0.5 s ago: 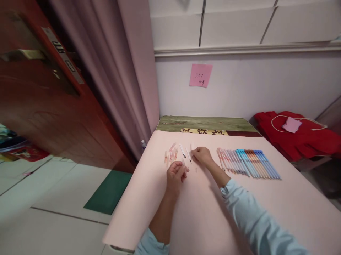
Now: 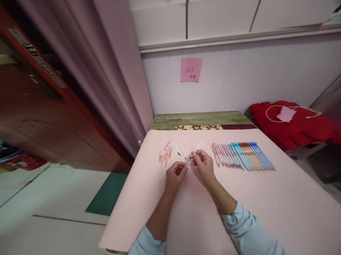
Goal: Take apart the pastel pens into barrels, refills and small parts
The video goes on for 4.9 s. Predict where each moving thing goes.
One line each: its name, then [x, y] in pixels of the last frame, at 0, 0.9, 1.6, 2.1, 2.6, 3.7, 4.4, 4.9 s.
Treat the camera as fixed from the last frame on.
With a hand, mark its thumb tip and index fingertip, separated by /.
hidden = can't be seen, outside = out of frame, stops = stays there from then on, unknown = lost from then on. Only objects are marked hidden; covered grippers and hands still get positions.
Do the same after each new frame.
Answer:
translucent pink front barrel: [187, 162] [187, 163] [183, 166] [195, 159] hidden [197, 157] [193, 160] [195, 161]
white pen refill: [197, 148] [189, 156] [185, 157] [194, 153] hidden [198, 152] [188, 155] [189, 157]
left hand: [187, 168]/[186, 168] [188, 168]/[186, 166] [184, 167]/[181, 166] [186, 166]/[187, 172] [188, 169]/[188, 168] [171, 154]/[171, 156] [173, 149]/[173, 148] [172, 148]/[172, 150]
right hand: [194, 153]/[194, 156] [190, 161]/[189, 160] [184, 170]/[185, 167] [194, 157]/[194, 156] unknown

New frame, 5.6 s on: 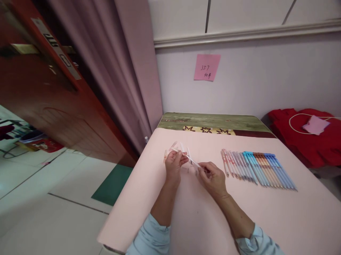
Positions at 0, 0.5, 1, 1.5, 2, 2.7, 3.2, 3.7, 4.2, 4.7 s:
translucent pink front barrel: [200, 167] [200, 168] [204, 165] [201, 165] [200, 166] [198, 167] [198, 166] [195, 167] [201, 162] [222, 159]
pale pink rear barrel: [177, 151] [179, 152] [186, 154] [185, 154] [185, 153] [186, 154] [185, 154] [186, 153] [196, 149] [220, 152]
left hand: [182, 151]/[181, 154] [184, 152]/[182, 155] [189, 154]/[188, 156] [188, 153]/[186, 156] [189, 155]/[187, 156] [190, 155]/[189, 157] [191, 155]/[188, 157] [192, 155]/[190, 157] [194, 155]/[191, 153] [185, 153]/[183, 153]
right hand: [201, 169]/[198, 167] [201, 169]/[199, 165] [203, 165]/[204, 166] [201, 166]/[202, 168] [201, 165]/[201, 166] [201, 166]/[200, 171] [199, 167]/[199, 168] [196, 168]/[197, 170] [205, 164]/[206, 165] [222, 161]/[227, 160]

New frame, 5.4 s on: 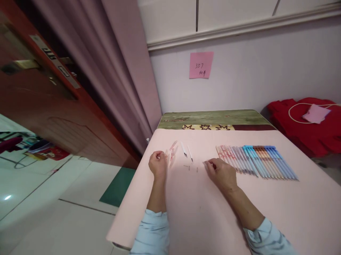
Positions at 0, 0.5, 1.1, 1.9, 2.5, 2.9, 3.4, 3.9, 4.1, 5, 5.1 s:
translucent pink front barrel: [169, 160] [169, 160] [169, 160] [172, 155] [195, 161] [176, 156] [178, 159] [178, 156] [179, 154] [197, 161] [198, 162]
white pen refill: [190, 154] [190, 154] [190, 154] [190, 154] [190, 154] [190, 154] [188, 150] [198, 148] [202, 150] [211, 147] [211, 147]
left hand: [162, 154]/[163, 154] [161, 154]/[162, 153] [162, 154]/[162, 153] [173, 161]/[174, 162] [200, 163]/[198, 164] [179, 155]/[178, 155] [177, 157]/[179, 156] [176, 155]/[177, 154] [177, 153]/[177, 152] [197, 164]/[198, 163] [198, 164]/[198, 163]
right hand: [208, 161]/[210, 164] [205, 162]/[205, 164] [205, 162]/[206, 164] [206, 159]/[207, 163] [202, 161]/[200, 163] [203, 162]/[202, 164] [192, 155]/[194, 158] [199, 153]/[198, 158] [202, 157]/[203, 158] [207, 151]/[205, 153] [207, 151]/[206, 152]

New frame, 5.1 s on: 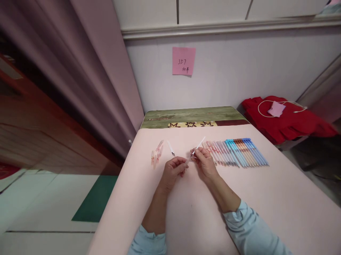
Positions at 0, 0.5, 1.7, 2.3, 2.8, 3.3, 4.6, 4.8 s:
translucent pink front barrel: [187, 161] [187, 162] [181, 164] [184, 161] [193, 154] stops
white pen refill: [199, 145] [194, 147] [179, 151] [178, 152] [191, 142] stops
left hand: [187, 164]/[187, 162] [187, 165]/[187, 163] [181, 161]/[183, 160] [174, 158]/[173, 157] [148, 162]/[150, 159] unknown
right hand: [195, 150]/[194, 151] [192, 154]/[191, 155] [192, 156]/[189, 155] [183, 164]/[185, 160] [193, 154]/[192, 152] stops

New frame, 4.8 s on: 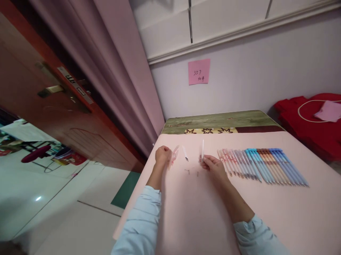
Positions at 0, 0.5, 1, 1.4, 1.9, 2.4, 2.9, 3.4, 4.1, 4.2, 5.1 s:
translucent pink front barrel: [202, 159] [203, 155] [196, 158] [192, 163] [194, 161] [199, 159] [195, 160] [194, 162] stops
white pen refill: [203, 148] [203, 146] [194, 150] [188, 160] [189, 158] [194, 157] hidden hidden hidden hidden hidden
pale pink rear barrel: [175, 150] [179, 146] [173, 143] [174, 153] [175, 152] [182, 153] stops
left hand: [170, 152]/[170, 152] [179, 147]/[177, 148] [175, 143]/[175, 144] [174, 151]/[175, 153] [178, 151]/[177, 152] [186, 153]/[186, 155] [184, 153]/[184, 154] [183, 152]/[183, 154] [184, 153]/[185, 154] stops
right hand: [204, 158]/[201, 158] [202, 156]/[200, 158] [198, 160]/[197, 162] [196, 166]/[194, 165] [199, 163]/[196, 162] [199, 161]/[201, 158] [197, 162]/[199, 159] [196, 163]/[199, 161] [196, 163]/[196, 166] [194, 165]/[197, 163] [193, 165]/[198, 164]

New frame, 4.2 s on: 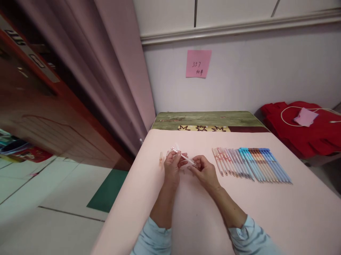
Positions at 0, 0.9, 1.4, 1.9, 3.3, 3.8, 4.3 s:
translucent pink front barrel: [194, 164] [193, 165] [190, 167] [191, 164] hidden [215, 164] [215, 164]
pale pink rear barrel: [178, 152] [179, 153] [180, 154] [184, 151] [213, 152] stops
left hand: [181, 153]/[180, 154] [183, 154]/[182, 155] [183, 154]/[183, 156] [190, 156]/[189, 156] [151, 160]/[152, 160] stops
right hand: [190, 165]/[193, 163] [189, 166]/[194, 165] [189, 167]/[191, 168] [191, 164]/[193, 167] [208, 161]/[210, 162] [183, 160]/[184, 163] [180, 156]/[182, 157]

